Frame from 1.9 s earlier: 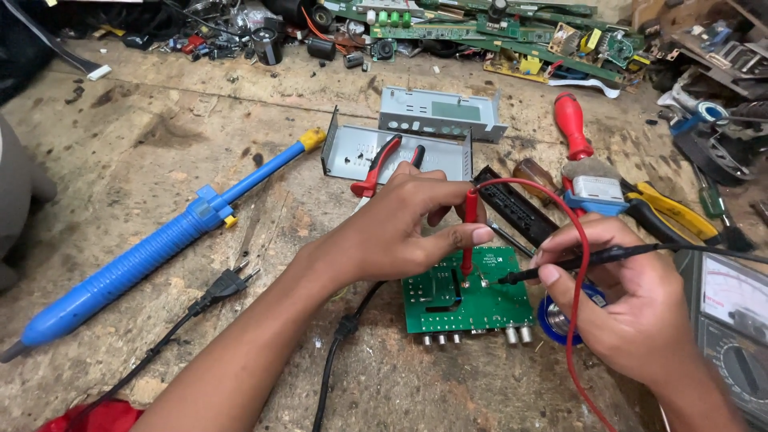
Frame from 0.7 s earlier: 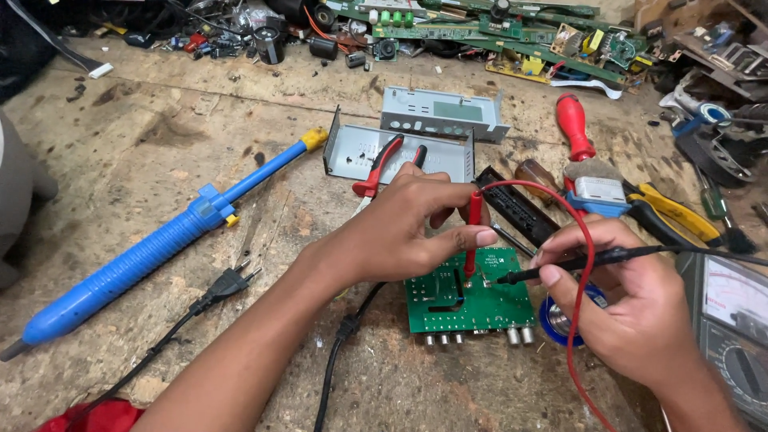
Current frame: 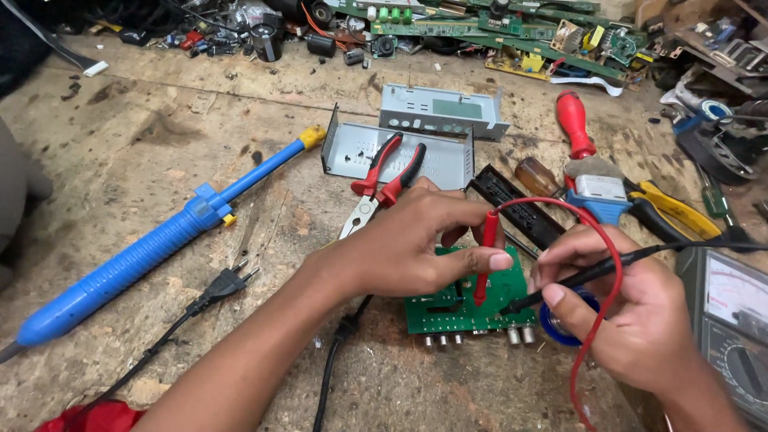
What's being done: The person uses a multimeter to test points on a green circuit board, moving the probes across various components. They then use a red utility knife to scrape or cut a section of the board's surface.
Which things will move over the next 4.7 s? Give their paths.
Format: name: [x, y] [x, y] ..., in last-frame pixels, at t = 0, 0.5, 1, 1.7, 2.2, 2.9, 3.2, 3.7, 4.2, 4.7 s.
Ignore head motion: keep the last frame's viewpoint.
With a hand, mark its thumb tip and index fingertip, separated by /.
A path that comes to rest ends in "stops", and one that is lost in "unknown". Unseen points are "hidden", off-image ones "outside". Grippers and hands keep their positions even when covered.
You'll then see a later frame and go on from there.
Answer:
red multimeter probe: [486, 257] [487, 264] [477, 236] [475, 235] [476, 235] [475, 236] [475, 236] [475, 244] [470, 255] [474, 246]
black multimeter probe: [564, 284] [566, 284] [567, 264] [566, 264] [568, 264] [565, 264] [565, 264] [551, 282] [548, 284] [561, 275]
left hand: [511, 264]/[463, 258] [511, 270]/[475, 270] [498, 246]/[468, 240] [497, 240]/[460, 241] [501, 243]/[457, 245] [498, 245]/[467, 244] [500, 244]/[460, 243] [499, 249]/[479, 235] [499, 255]/[454, 255] [501, 249]/[464, 251]
right hand: [548, 288]/[543, 264] [548, 289]/[544, 264] [551, 264]/[555, 247] [549, 265]/[553, 248] [550, 264]/[550, 249] [550, 263]/[550, 247] [550, 264]/[550, 248] [541, 287]/[541, 269] [531, 294]/[526, 278] [544, 279]/[545, 265]

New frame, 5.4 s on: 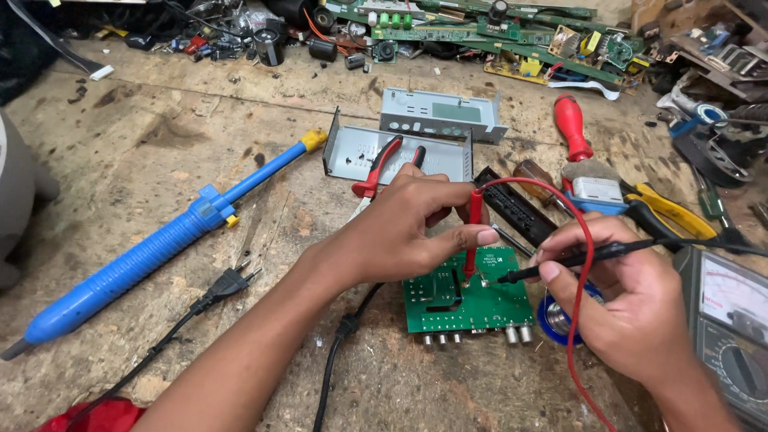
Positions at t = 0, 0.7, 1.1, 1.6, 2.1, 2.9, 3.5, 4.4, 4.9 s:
red multimeter probe: [473, 234] [471, 234] [470, 240] [468, 254] [469, 255] [474, 238] [474, 235] [472, 235] [457, 225]
black multimeter probe: [564, 263] [561, 263] [548, 283] [543, 284] [545, 285] [562, 265] [562, 263] [561, 263] [545, 265]
left hand: [494, 240]/[472, 235] [493, 239]/[470, 239] [493, 242]/[488, 200] [496, 253]/[456, 255] [497, 256]/[459, 258] [497, 243]/[457, 243] [497, 241]/[468, 240] [495, 241]/[471, 243] [483, 226]/[457, 228]
right hand: [546, 263]/[549, 250] [548, 262]/[549, 250] [539, 285]/[541, 270] [528, 291]/[525, 279] [529, 291]/[527, 277] [546, 263]/[547, 251] [547, 263]/[550, 249] [546, 262]/[548, 248] [527, 270]/[535, 264]

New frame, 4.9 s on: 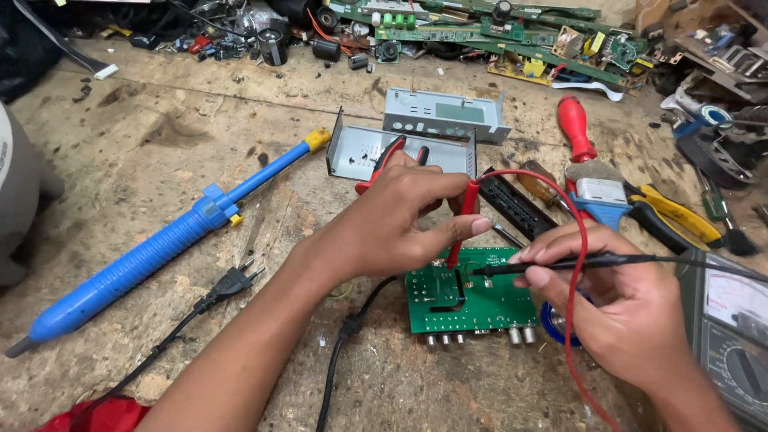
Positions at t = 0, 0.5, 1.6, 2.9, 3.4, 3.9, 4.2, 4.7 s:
red multimeter probe: [462, 224] [459, 225] [479, 236] [475, 235] [485, 256] [487, 263] [487, 262] [491, 270]
black multimeter probe: [550, 265] [537, 270] [565, 266] [563, 266] [565, 284] stops
left hand: [489, 225]/[462, 227] [486, 226]/[450, 233] [500, 246]/[482, 228] [499, 243]/[461, 242] [507, 263]/[463, 259] [512, 267]/[467, 268] [511, 270]/[465, 268] [517, 279]/[469, 276]
right hand: [532, 270]/[540, 264] [519, 278]/[520, 273] [550, 265]/[553, 262] [547, 265]/[551, 258] [549, 279]/[550, 277] stops

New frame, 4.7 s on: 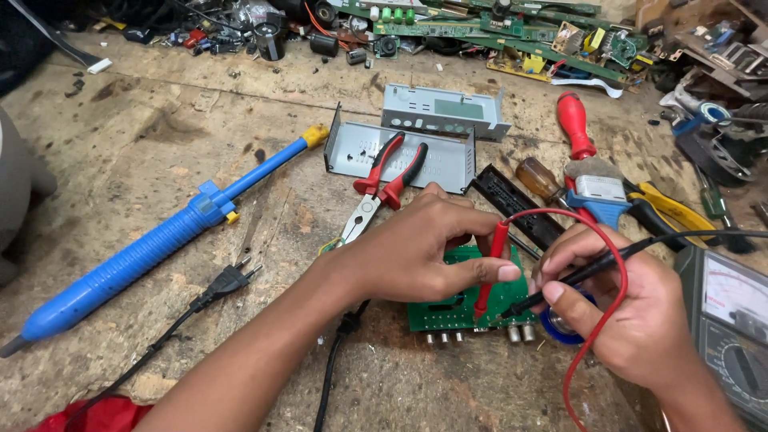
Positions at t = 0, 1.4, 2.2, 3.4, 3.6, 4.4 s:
red multimeter probe: [491, 269] [482, 238] [480, 237] [501, 260] [486, 240] [481, 235]
black multimeter probe: [566, 282] [564, 266] [565, 264] [572, 276] [570, 261] [565, 264]
left hand: [518, 278]/[469, 274] [506, 243]/[468, 243] [504, 243]/[464, 242] [520, 274]/[476, 264] [511, 252]/[463, 243] [504, 243]/[463, 242]
right hand: [544, 282]/[547, 276] [548, 264]/[552, 260] [550, 262]/[552, 258] [554, 270]/[556, 261] [553, 261]/[558, 253] [548, 262]/[548, 260]

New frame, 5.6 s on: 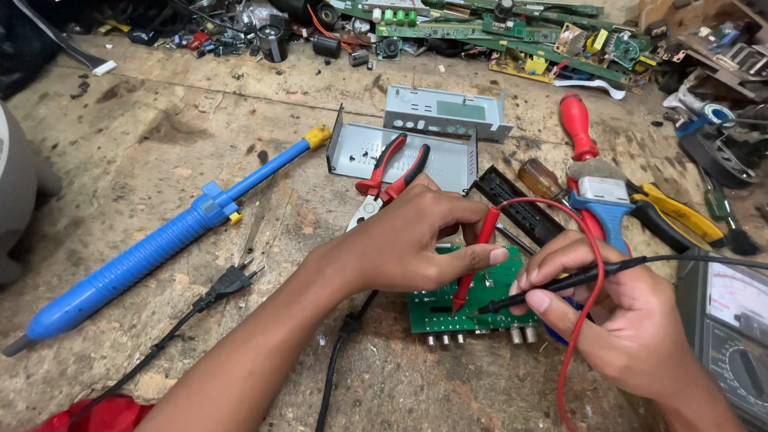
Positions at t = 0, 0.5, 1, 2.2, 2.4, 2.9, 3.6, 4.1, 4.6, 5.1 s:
red multimeter probe: [475, 258] [481, 237] [519, 255] hidden hidden hidden hidden hidden [688, 227] [688, 227]
black multimeter probe: [552, 286] [565, 266] [590, 263] hidden hidden hidden hidden hidden hidden hidden
red utility knife: [592, 223] [592, 223] [592, 223] [592, 223] [600, 221] [602, 220] [654, 175] [765, 175] [561, 260] [542, 279]
green circuit board: [472, 293] [472, 293] [472, 293] [492, 300] [486, 295] [483, 289] [484, 290] [481, 285] [475, 275] [471, 278]
left hand: [507, 255]/[457, 258] [503, 246]/[481, 220] [532, 279]/[521, 239] [491, 373]/[477, 249] [480, 374]/[475, 253] [470, 346]/[475, 267] [474, 348]/[486, 259] [456, 346]/[465, 243] [454, 336]/[463, 234] [456, 341]/[461, 241]
right hand: [534, 295]/[534, 288] [549, 265]/[549, 263] [545, 273]/[536, 225] [616, 244]/[603, 236] [615, 261]/[601, 253] [596, 253]/[629, 255] [679, 208]/[680, 200] [764, 222]/[754, 168] [551, 267]/[529, 249] [514, 289]/[527, 276]

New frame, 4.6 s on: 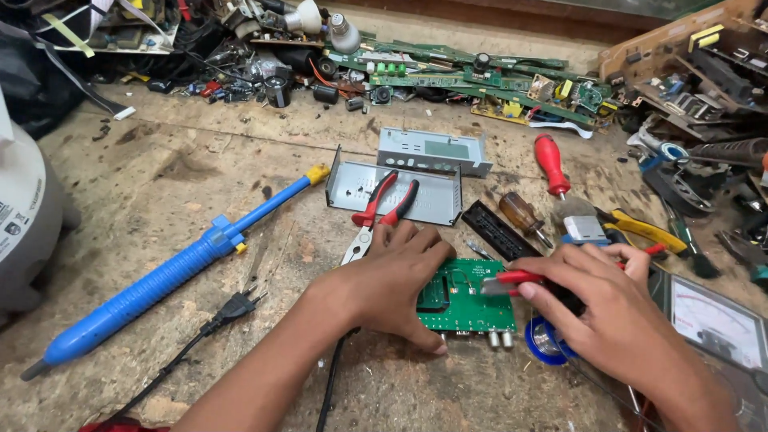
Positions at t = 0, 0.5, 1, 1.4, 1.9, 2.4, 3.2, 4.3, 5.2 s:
red utility knife: [534, 283] [520, 301] [520, 298] [520, 299] [518, 299] [520, 299] [520, 304] [522, 310] [510, 310]
right hand: [525, 289]/[507, 274] [495, 310]/[507, 299] [497, 307]/[504, 294] [501, 306]/[505, 295] [495, 308]/[503, 299] [495, 307]/[507, 299] [501, 312]/[511, 302] [503, 311]/[511, 303] [491, 314]/[505, 309]

